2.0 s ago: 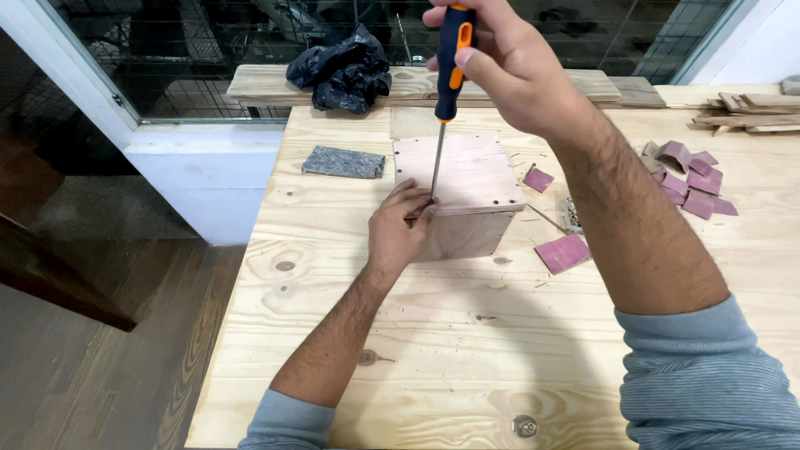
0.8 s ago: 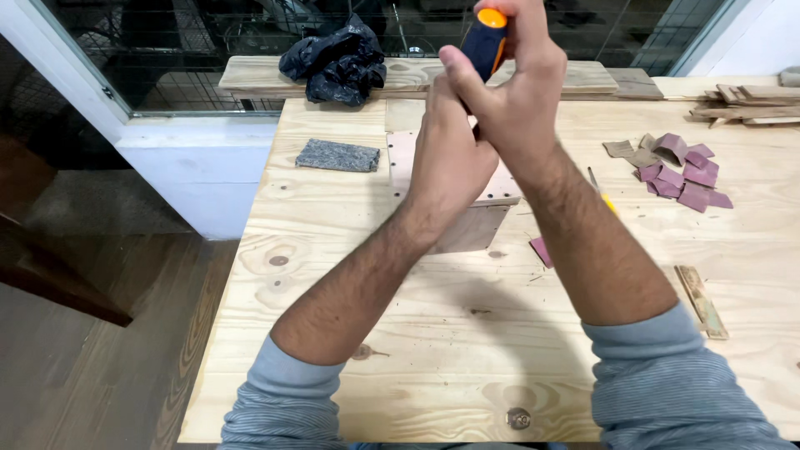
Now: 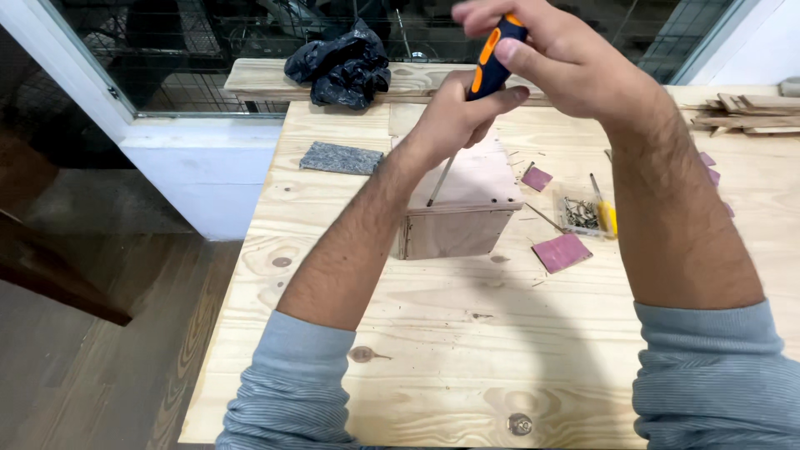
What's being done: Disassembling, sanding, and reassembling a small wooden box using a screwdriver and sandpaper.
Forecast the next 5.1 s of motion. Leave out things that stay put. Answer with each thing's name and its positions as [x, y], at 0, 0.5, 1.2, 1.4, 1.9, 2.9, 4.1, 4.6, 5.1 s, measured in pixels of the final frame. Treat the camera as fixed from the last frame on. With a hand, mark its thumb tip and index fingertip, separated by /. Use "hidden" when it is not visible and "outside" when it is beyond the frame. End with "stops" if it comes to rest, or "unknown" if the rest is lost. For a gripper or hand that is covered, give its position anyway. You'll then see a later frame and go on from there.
blue and orange screwdriver: [482, 85] [480, 79] [477, 78] [462, 87] [462, 68] [459, 108] [547, 199] [554, 223] [542, 225]
partly assembled wooden box: [459, 202] [459, 202] [459, 202] [459, 202] [459, 202] [452, 197] [451, 197] [450, 230] [430, 234]
left hand: [527, 88]/[485, 111] [526, 102]/[481, 111] [514, 107]/[481, 92] [498, 92]/[468, 109] [467, 85]/[468, 92] [444, 225]/[427, 180] [419, 186]/[396, 176] [394, 252]/[391, 203] [385, 230]/[385, 216]
right hand: [495, 47]/[469, 24] [480, 59]/[469, 43] [440, 52]/[505, 42] [467, 56]/[461, 38] [444, 68]/[466, 40] [464, 10]/[460, 44] [508, 179]/[517, 174] [515, 214]/[509, 192] [505, 213]/[498, 198]

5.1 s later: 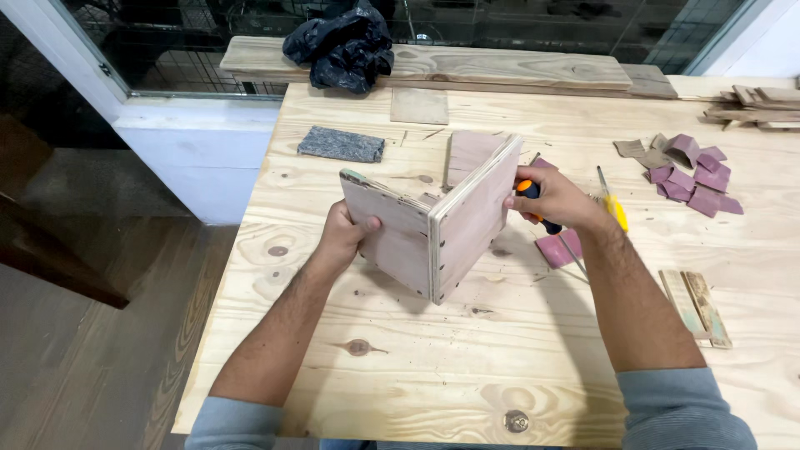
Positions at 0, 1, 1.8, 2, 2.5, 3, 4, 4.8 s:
blue and orange screwdriver: [548, 220] [553, 249] stops
partly assembled wooden box: [432, 228] [390, 231] [400, 226] [410, 233] [428, 243] [445, 270] [437, 275] [440, 274]
plywood box panel: [470, 153] [470, 153] [531, 154] [557, 159] [580, 119] [501, 128] [453, 219] [466, 219]
left hand: [385, 221]/[385, 206] [375, 229]/[346, 221] [459, 226]/[439, 224] [467, 236]/[463, 228] [392, 271]/[400, 221] [465, 318]/[461, 303] [459, 207]/[462, 189] [469, 215]/[479, 190]
right hand: [509, 207]/[503, 191] [537, 211]/[543, 208] [525, 188]/[536, 177] [550, 179]/[562, 175] [568, 169]/[563, 164] [500, 179]/[515, 157] [494, 197]/[482, 190] [489, 227]/[476, 219]

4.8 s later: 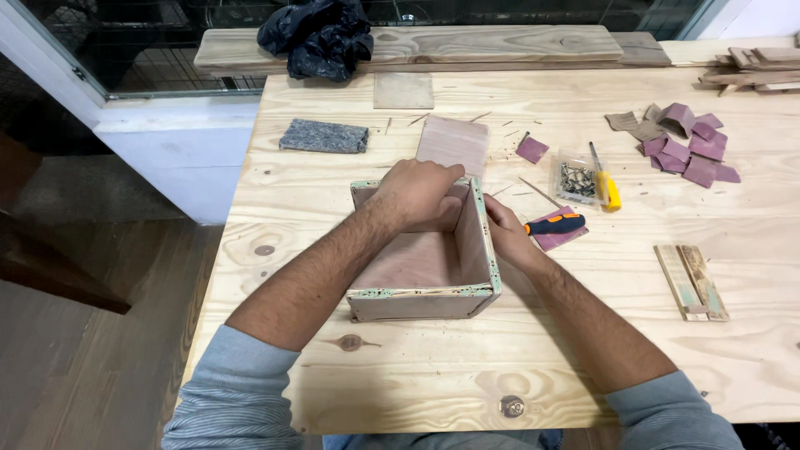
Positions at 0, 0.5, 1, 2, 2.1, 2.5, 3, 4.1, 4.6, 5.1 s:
small dark screw: hidden hidden hidden hidden hidden hidden hidden [525, 174] [478, 180] [478, 177]
left hand: [452, 199]/[461, 172] [457, 202]/[471, 174] [456, 198]/[480, 175] [451, 210]/[480, 166] [451, 208]/[481, 165] [452, 207]/[482, 165] [454, 203]/[476, 170] [454, 203]/[478, 168] [452, 200]/[460, 176] [451, 200]/[458, 179]
right hand: [474, 209]/[461, 202] [470, 211]/[451, 204] [472, 215]/[452, 209] [503, 254]/[490, 236] [498, 247]/[486, 228] [483, 225]/[471, 201] [560, 169]/[553, 156] [528, 177]/[530, 158] [480, 184]/[477, 176] [477, 183]/[479, 164]

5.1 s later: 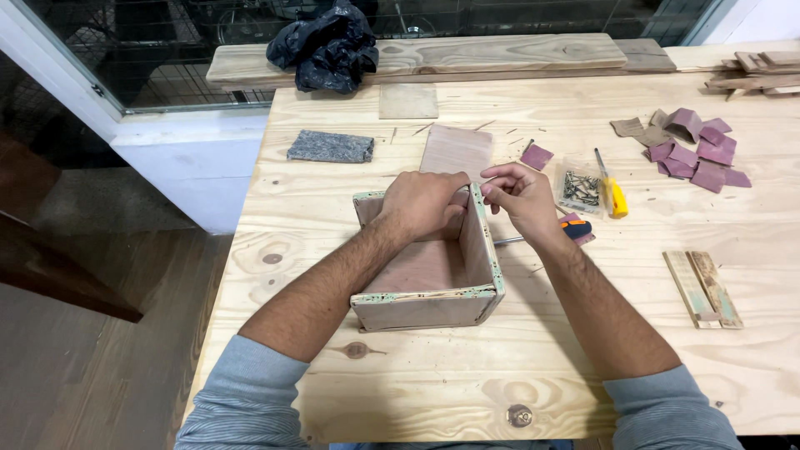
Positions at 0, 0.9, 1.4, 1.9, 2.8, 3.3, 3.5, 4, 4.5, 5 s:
right hand: [482, 191]/[483, 173] [486, 187]/[485, 178] [486, 190]/[482, 188] [491, 185]/[487, 185] [484, 188]/[475, 180] [484, 187]/[479, 203] [485, 183]/[484, 211] [487, 185]/[479, 197] [485, 184]/[481, 201] [486, 181]/[484, 208]

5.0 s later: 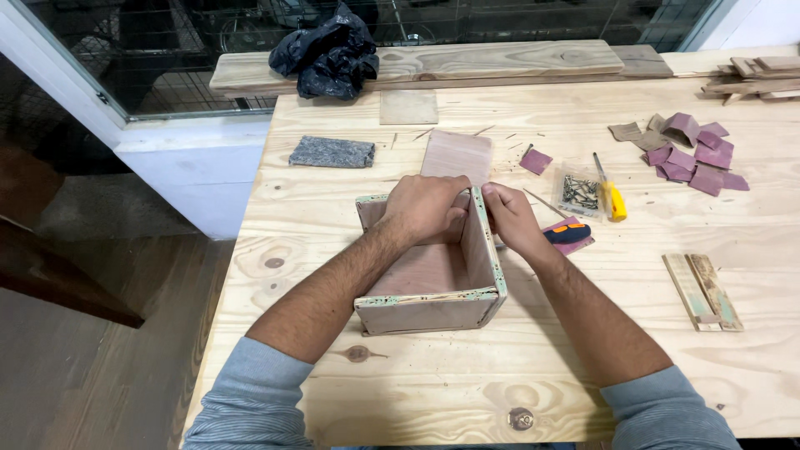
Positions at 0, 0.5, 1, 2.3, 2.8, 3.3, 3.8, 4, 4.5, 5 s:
blue and orange screwdriver: [551, 236] [551, 236] [551, 236] [540, 240] [570, 222] [590, 195] [582, 195] [580, 196] stops
right hand: [486, 185]/[484, 211] [485, 188]/[475, 200] [483, 189]/[479, 204] [527, 233]/[530, 221] [590, 223]/[597, 199] [635, 189]/[641, 183] [624, 187]/[629, 182] [622, 187]/[626, 184] [625, 189]/[620, 186] [621, 189]/[617, 185]

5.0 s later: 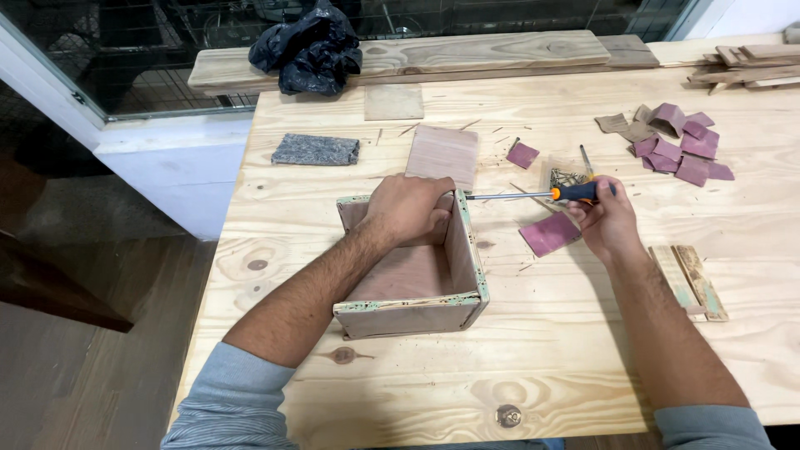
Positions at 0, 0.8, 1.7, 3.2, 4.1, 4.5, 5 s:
right hand: [606, 182]/[602, 178] [607, 193]/[595, 180] [619, 177]/[612, 189] [597, 199]/[605, 173] [602, 195]/[609, 182] [599, 187]/[596, 190] [608, 181]/[608, 198]

